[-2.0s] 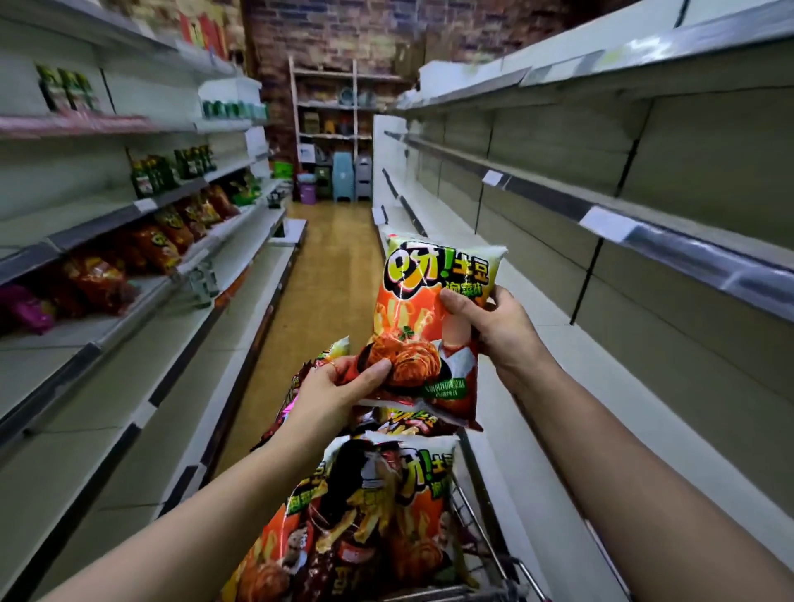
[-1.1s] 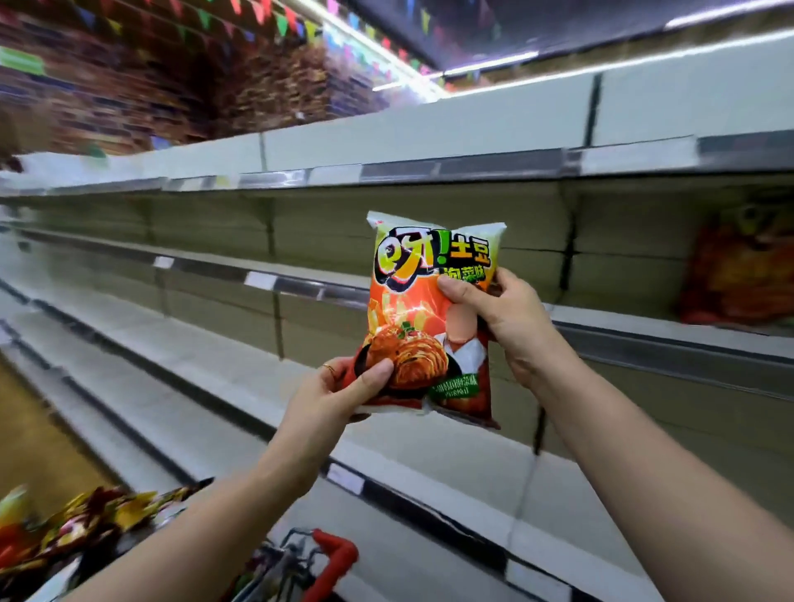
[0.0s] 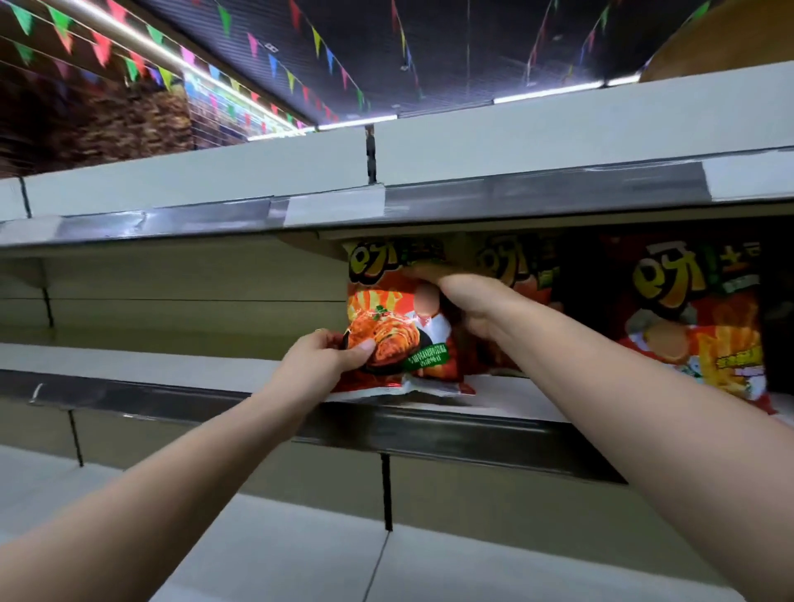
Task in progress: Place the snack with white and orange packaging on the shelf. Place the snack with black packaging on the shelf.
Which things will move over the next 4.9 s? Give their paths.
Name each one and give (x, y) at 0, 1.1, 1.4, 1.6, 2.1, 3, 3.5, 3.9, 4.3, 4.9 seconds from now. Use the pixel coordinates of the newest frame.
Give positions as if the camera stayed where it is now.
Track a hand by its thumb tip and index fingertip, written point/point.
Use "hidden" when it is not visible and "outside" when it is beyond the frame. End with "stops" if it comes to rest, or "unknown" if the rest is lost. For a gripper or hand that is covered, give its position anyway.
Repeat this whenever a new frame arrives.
white and orange snack bag: (399, 317) (410, 295) (415, 290) stops
left hand: (375, 341)/(363, 344) (398, 333)/(382, 314) (333, 333)/(321, 315) (194, 424)/(176, 396) outside outside outside outside outside outside
right hand: (393, 271)/(398, 287) (415, 275)/(410, 290) (315, 280)/(325, 276) (189, 340)/(199, 319) outside outside outside outside outside outside

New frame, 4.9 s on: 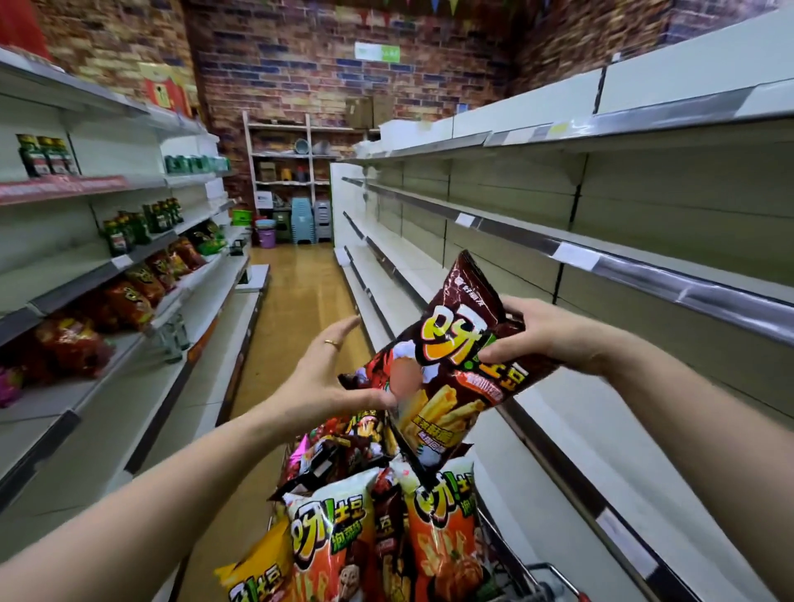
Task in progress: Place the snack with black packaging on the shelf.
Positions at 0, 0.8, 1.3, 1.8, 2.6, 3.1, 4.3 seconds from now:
black snack bag: (449, 366) outside outside outside outside outside outside
white and orange snack bag: (333, 546) hidden hidden hidden hidden hidden (349, 555)
left hand: (404, 399)/(367, 312) outside/(737, 328) outside outside outside (676, 346)/(645, 316) (354, 542)/(325, 508)
right hand: (482, 364)/(462, 324) outside outside outside outside (702, 276)/(706, 249) (433, 508)/(448, 502)

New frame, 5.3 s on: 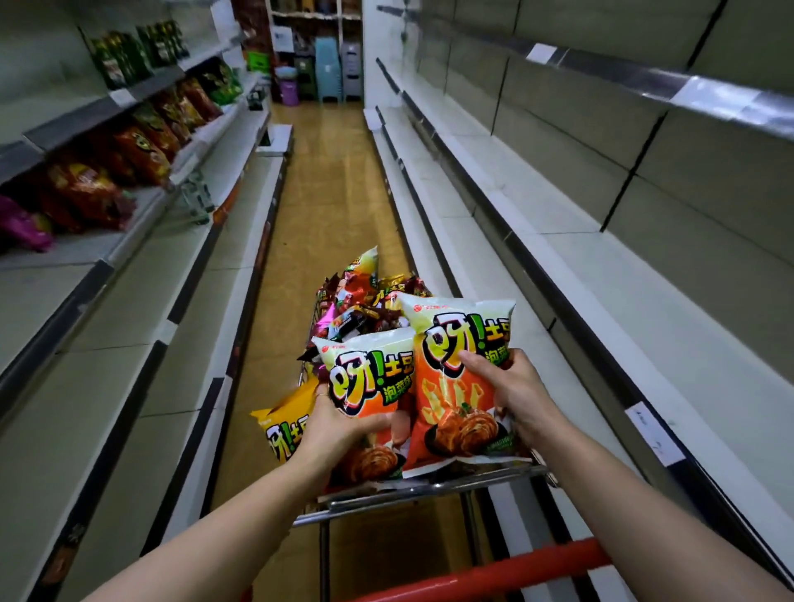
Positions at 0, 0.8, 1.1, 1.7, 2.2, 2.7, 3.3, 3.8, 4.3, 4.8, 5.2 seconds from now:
white and orange snack bag: (462, 385) outside hidden hidden hidden hidden hidden hidden hidden hidden hidden
white and orange snack bag: (368, 410) outside hidden hidden hidden hidden hidden hidden hidden hidden hidden
left hand: (395, 417)/(337, 382) outside/(778, 279) unknown

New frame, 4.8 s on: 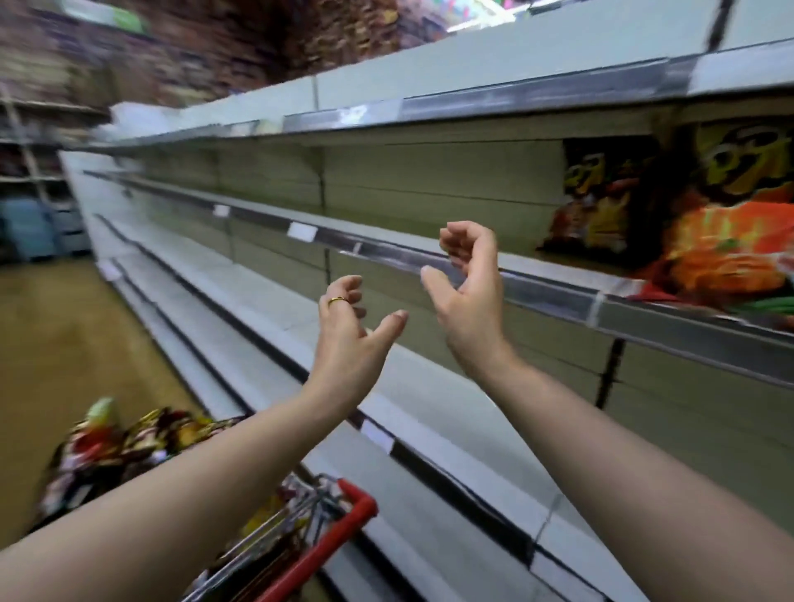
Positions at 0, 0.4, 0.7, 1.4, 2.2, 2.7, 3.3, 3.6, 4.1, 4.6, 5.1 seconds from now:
black snack bag: hidden (128, 557) (128, 557) (148, 550) (160, 452) (215, 304) (448, 218) (520, 206) (574, 199) (562, 195) hidden
left hand: (401, 306)/(361, 272) (180, 391)/(145, 374) (78, 459)/(40, 453) (92, 573)/(44, 581) (139, 464)/(79, 483) (218, 316)/(208, 300) (442, 203)/(438, 215) (521, 181)/(509, 204) (579, 195)/(563, 201) (548, 205)/(526, 186) (310, 284)/(292, 269)
right hand: (422, 269)/(440, 229) (221, 355)/(230, 325) (155, 414)/(161, 384) (148, 521)/(180, 488) (158, 465)/(201, 406) (236, 310)/(280, 280) (450, 193)/(484, 204) (528, 181)/(547, 202) (590, 178)/(614, 189) (567, 175)/(596, 170) (312, 258)/(318, 242)

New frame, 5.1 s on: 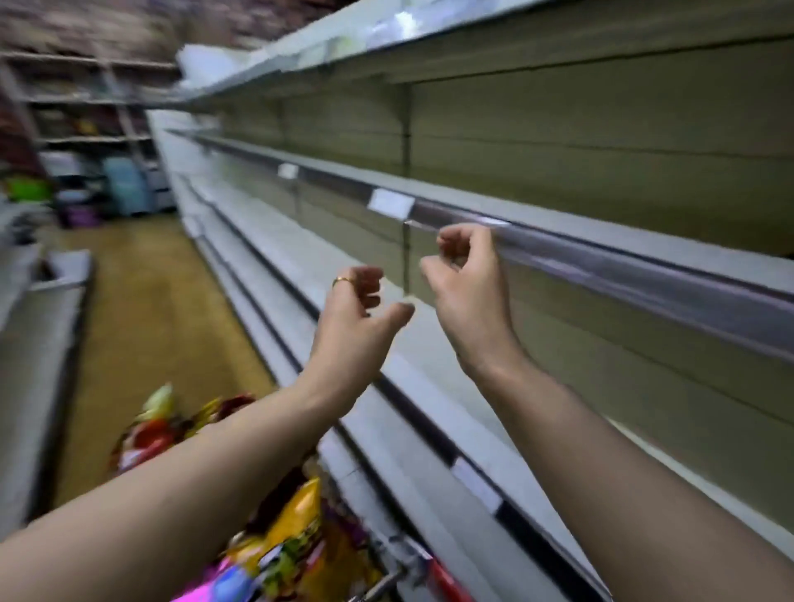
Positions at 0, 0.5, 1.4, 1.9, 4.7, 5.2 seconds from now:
black snack bag: (63, 549) (63, 549) (118, 504) (123, 406) outside (765, 146)
left hand: (417, 300)/(390, 273) (143, 450)/(119, 438) (67, 536)/(39, 535) (122, 402)/(141, 410) (771, 133)/(760, 84) (647, 143)/(619, 113)
right hand: (423, 256)/(435, 228) (186, 414)/(191, 397) (142, 502)/(178, 475) (200, 420)/(188, 371) (780, 139)/(778, 139) (676, 128)/(708, 117)

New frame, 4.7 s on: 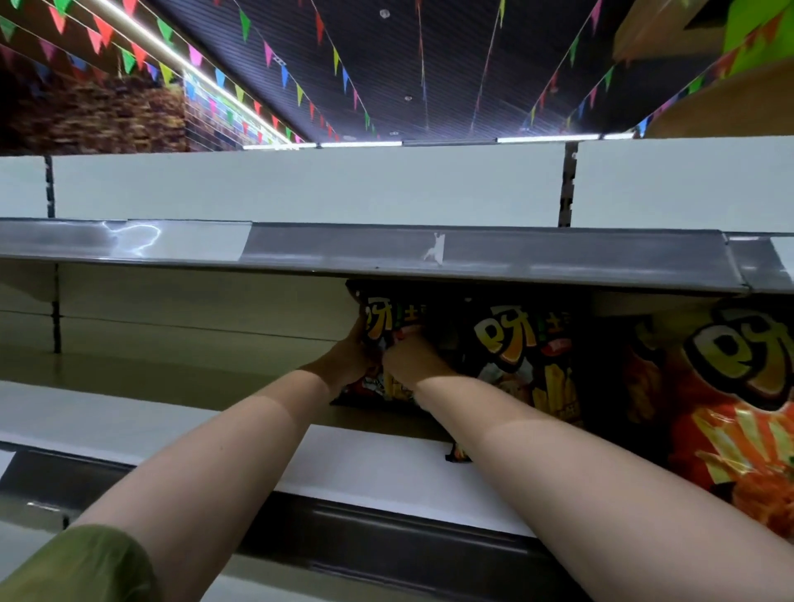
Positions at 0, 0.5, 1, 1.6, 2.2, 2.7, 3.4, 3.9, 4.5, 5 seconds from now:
black snack bag: (391, 345) (374, 380) (374, 380) (374, 380) (374, 380) (374, 380) (374, 380) hidden hidden hidden
black snack bag: hidden hidden hidden hidden outside hidden (251, 558) (386, 367) (383, 362) (369, 399)
left hand: (386, 340)/(371, 304) (305, 359)/(280, 329) outside unknown
right hand: (390, 348)/(391, 343) (320, 351)/(343, 335) outside unknown

